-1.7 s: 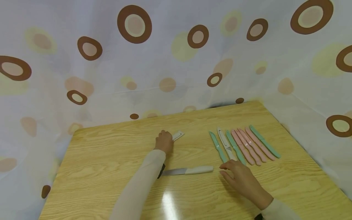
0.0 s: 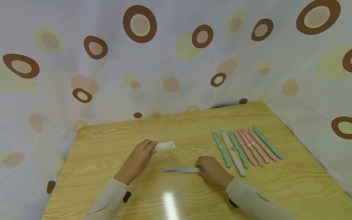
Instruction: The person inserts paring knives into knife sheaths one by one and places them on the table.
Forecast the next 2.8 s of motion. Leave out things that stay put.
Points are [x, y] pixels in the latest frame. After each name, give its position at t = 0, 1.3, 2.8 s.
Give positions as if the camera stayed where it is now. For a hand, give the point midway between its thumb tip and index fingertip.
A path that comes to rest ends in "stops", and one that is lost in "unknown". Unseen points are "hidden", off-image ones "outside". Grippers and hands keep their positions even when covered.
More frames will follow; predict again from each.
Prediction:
white-handled paring knife: [190, 170] [200, 153] hidden
right hand: [200, 170] [210, 157] unknown

